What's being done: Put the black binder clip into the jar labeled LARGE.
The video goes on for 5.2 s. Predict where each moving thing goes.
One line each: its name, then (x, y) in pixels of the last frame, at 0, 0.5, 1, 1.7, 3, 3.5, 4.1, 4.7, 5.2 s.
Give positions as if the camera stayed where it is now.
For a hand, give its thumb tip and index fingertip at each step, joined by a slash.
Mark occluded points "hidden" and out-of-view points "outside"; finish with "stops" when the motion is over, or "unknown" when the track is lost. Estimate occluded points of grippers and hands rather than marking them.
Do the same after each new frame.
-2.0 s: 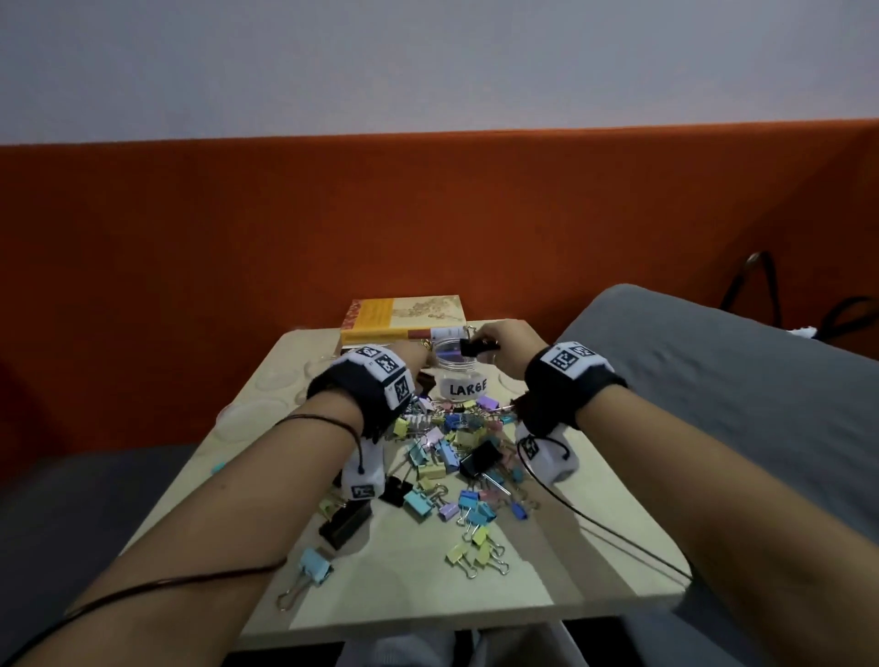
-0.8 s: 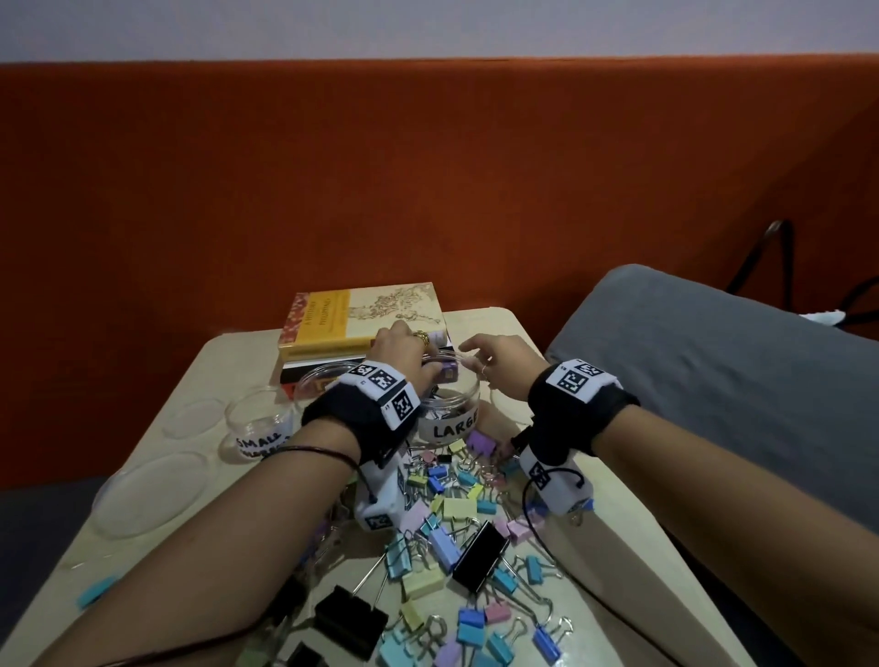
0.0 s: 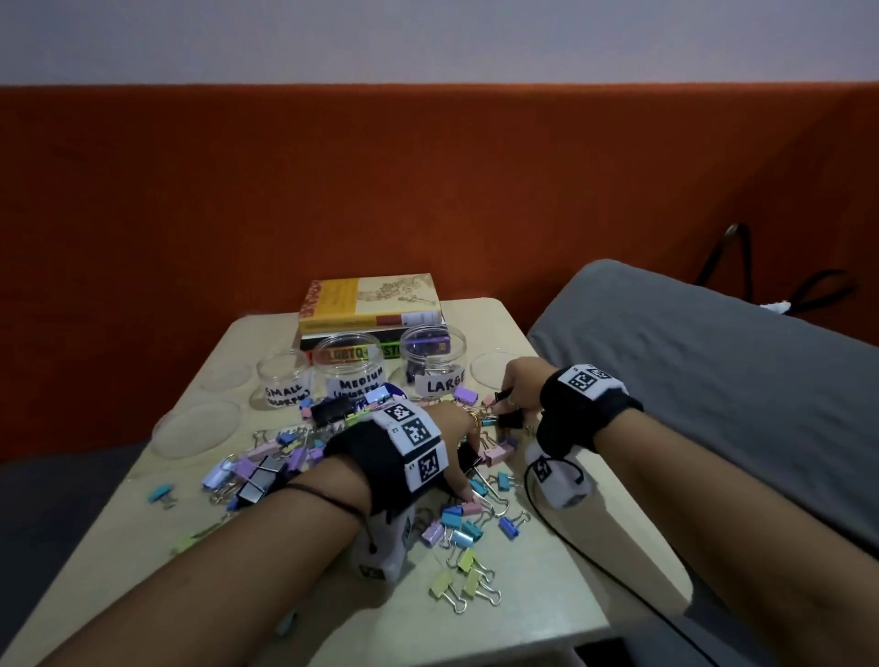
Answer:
large black binder clip: (467, 455) (412, 332) hidden hidden hidden hidden hidden hidden hidden
large black binder clip: (510, 415) (475, 324) hidden hidden hidden hidden hidden hidden hidden
large black binder clip: (359, 510) (359, 510) (359, 510) (359, 510) (359, 449) (426, 337) hidden hidden hidden
large black binder clip: (261, 481) (261, 481) (261, 481) (261, 481) (307, 390) (388, 334) (394, 323) (408, 340) (418, 349)
left hand: (476, 495)/(473, 453) (432, 359)/(422, 326) (442, 331)/(412, 332) (388, 353)/(386, 342) (344, 398)/(333, 369) (399, 343)/(392, 328) (399, 336)/(392, 328) (414, 350)/(408, 335) (421, 360)/(418, 343)
right hand: (491, 409)/(514, 397) (464, 316)/(484, 302) (473, 327)/(456, 318) (413, 354)/(409, 346) (393, 433)/(384, 434) (433, 321)/(442, 324) (442, 335)/(438, 331) (430, 343)/(437, 349) (436, 343)/(433, 333)

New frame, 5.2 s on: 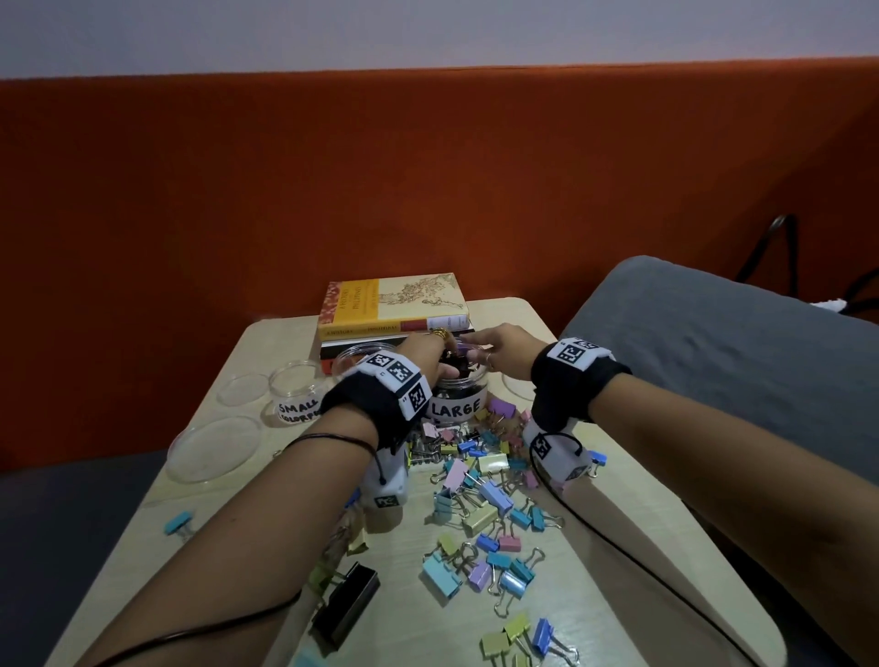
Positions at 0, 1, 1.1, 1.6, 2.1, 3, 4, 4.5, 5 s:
large black binder clip: (346, 605) (346, 605) (346, 605) (348, 596) (379, 503) (463, 361) hidden hidden hidden
large black binder clip: hidden hidden (294, 503) (294, 491) (310, 448) (453, 346) (458, 352) (453, 341) (446, 315)
left hand: (454, 371)/(448, 351) (384, 394)/(374, 375) (349, 433)/(347, 413) (304, 519)/(292, 469) (319, 463)/(325, 431) (457, 353)/(443, 340) (456, 360)/(448, 321) (450, 323)/(446, 323) (439, 301)/(436, 299)
right hand: (469, 352)/(463, 339) (440, 361)/(425, 345) (415, 396)/(393, 392) (377, 616)/(337, 578) (399, 513)/(370, 494) (471, 351)/(466, 334) (458, 349)/(473, 360) (465, 342)/(471, 354) (464, 330)/(455, 337)

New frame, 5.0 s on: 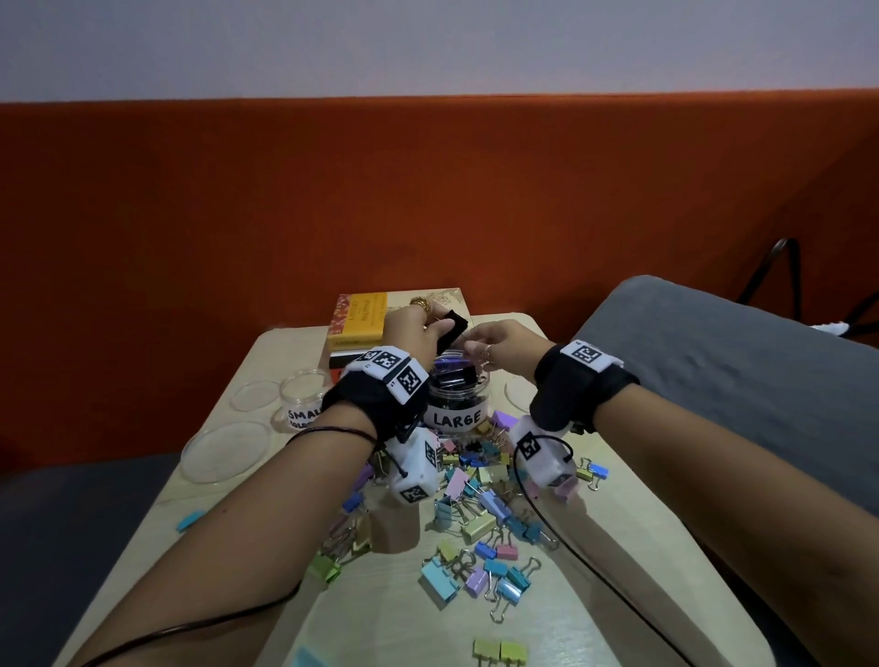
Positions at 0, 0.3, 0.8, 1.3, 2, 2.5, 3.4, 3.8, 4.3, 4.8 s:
large black binder clip: (450, 329) (450, 322) (444, 331) (456, 362) hidden hidden hidden hidden hidden hidden
left hand: (444, 315)/(441, 314) (468, 324)/(447, 305) (439, 341)/(443, 333) (441, 355)/(449, 353) (455, 373)/(431, 386) (458, 371)/(461, 362) (448, 364)/(439, 363) (421, 341)/(422, 331) (352, 454)/(342, 436) (369, 438)/(366, 422)
right hand: (467, 344)/(459, 350) (476, 341)/(466, 350) (494, 341)/(482, 346) (486, 357)/(487, 366) (489, 373)/(463, 357) (456, 387)/(470, 385) (452, 379)/(450, 373) (441, 367)/(442, 348) (386, 438)/(386, 430) (374, 428)/(384, 411)

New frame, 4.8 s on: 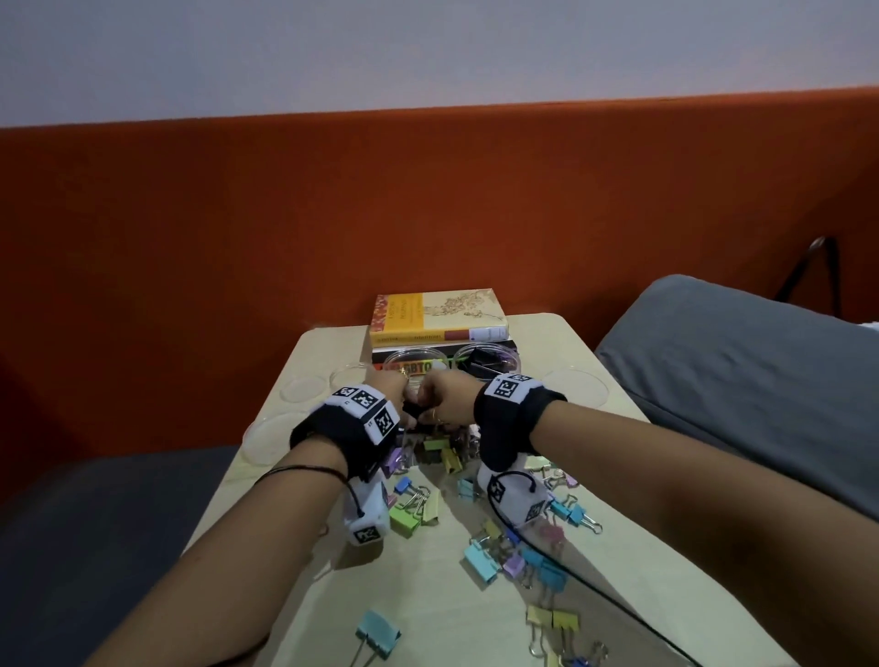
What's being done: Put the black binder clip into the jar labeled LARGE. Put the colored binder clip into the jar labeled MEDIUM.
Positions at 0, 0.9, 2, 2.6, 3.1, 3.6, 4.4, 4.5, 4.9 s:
large black binder clip: (418, 411) (505, 346) (493, 365) (494, 361) (488, 356) stops
teal binder clip: hidden hidden hidden hidden hidden hidden (397, 355) (405, 359) (410, 382)
pink binder clip: hidden hidden hidden hidden hidden hidden (478, 406) (470, 380) (416, 344)
left hand: (416, 425)/(411, 412) (510, 367)/(491, 379) (478, 361)/(475, 350) (481, 358)/(481, 332) (493, 457)/(490, 436) (479, 477)/(481, 463) (413, 365)/(402, 352) (414, 370)/(407, 356) (396, 419)/(399, 402)
right hand: (420, 417)/(428, 402) (503, 356)/(506, 340) (490, 389)/(513, 377) (497, 387)/(495, 355) (555, 416)/(533, 429) (510, 462)/(497, 462) (488, 407)/(475, 399) (468, 384)/(466, 371) (412, 339)/(433, 349)

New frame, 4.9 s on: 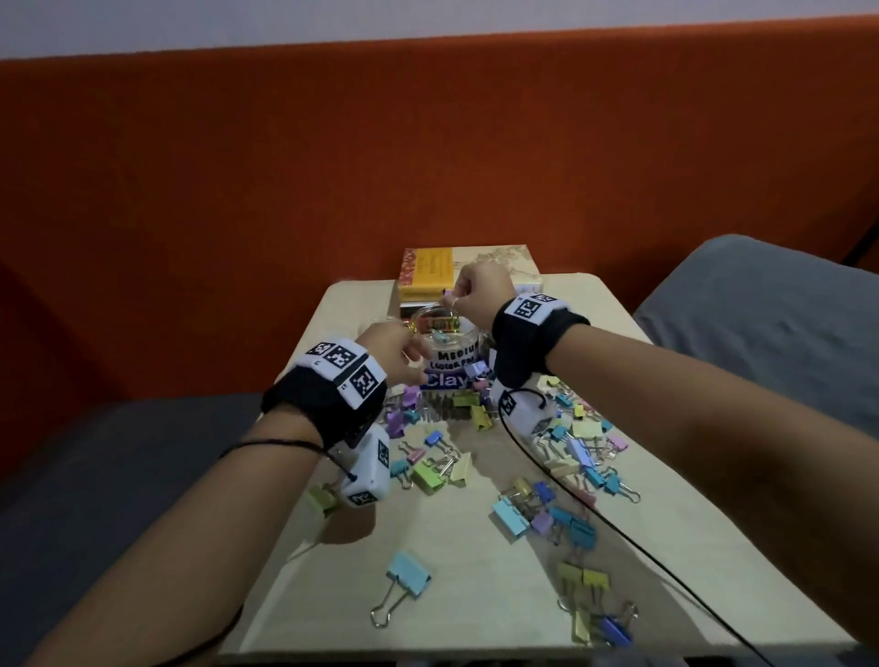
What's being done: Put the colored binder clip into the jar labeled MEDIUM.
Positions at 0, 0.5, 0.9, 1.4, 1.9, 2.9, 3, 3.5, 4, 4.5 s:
light blue binder clip: (408, 573) (408, 573) (408, 573) (408, 573) (408, 573) (408, 573) (408, 573) (408, 573) (408, 573) (418, 544)
light blue binder clip: (510, 517) (510, 517) (510, 517) (510, 517) (510, 517) (510, 517) (510, 517) (510, 517) (510, 517) (495, 499)
green binder clip: (427, 476) hidden hidden hidden (423, 321) hidden hidden hidden hidden hidden
pale yellow binder clip: (460, 468) (460, 468) (460, 468) (456, 447) (438, 317) hidden hidden hidden hidden hidden
green binder clip: (466, 399) (465, 402) (470, 406) (473, 407) (477, 397) (469, 335) (456, 313) hidden hidden hidden
left hand: (426, 374)/(429, 357) (452, 487)/(446, 451) (466, 492)/(471, 445) (464, 461)/(439, 436) (442, 331)/(431, 306) (429, 344)/(430, 325) (426, 337)/(419, 324) (411, 333)/(411, 323) (430, 451)/(426, 428) (434, 563)/(417, 528)
right hand: (444, 293)/(467, 304) (474, 409)/(456, 391) (482, 418)/(454, 409) (478, 389)/(470, 388) (484, 393)/(461, 389) (476, 339)/(459, 333) (463, 314)/(446, 312) (448, 325)/(437, 299) (522, 445)/(490, 455) (501, 506)/(464, 497)

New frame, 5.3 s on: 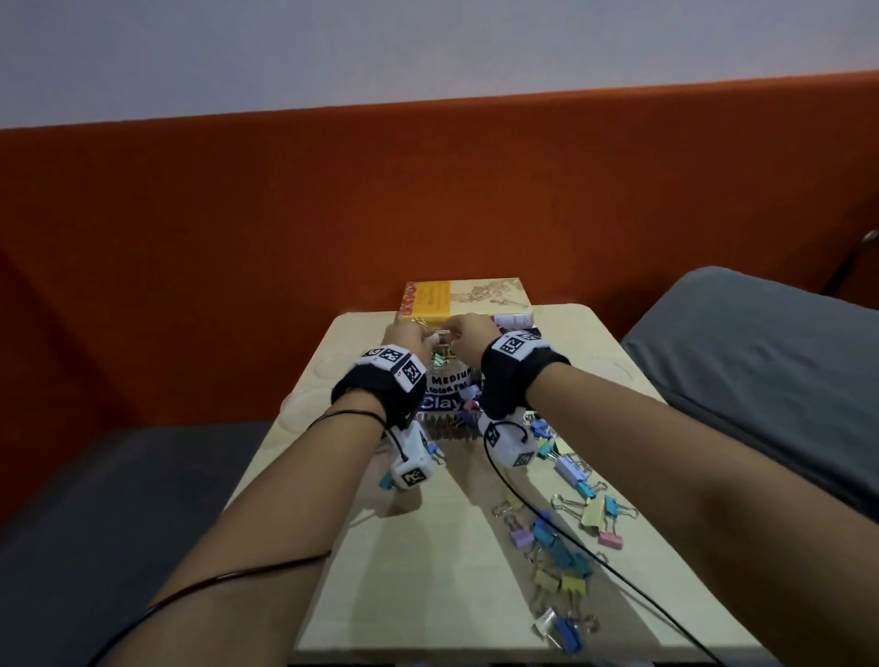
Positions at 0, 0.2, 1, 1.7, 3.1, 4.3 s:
left hand: (433, 336)/(428, 336) (406, 345)/(419, 326) (369, 451)/(341, 444) (376, 473)/(337, 429) (429, 343)/(425, 326) (418, 364)/(404, 375)
right hand: (453, 335)/(447, 331) (446, 342)/(436, 335) (368, 424)/(352, 425) (398, 368)/(392, 370) (460, 358)/(453, 354) (450, 349)/(455, 351)

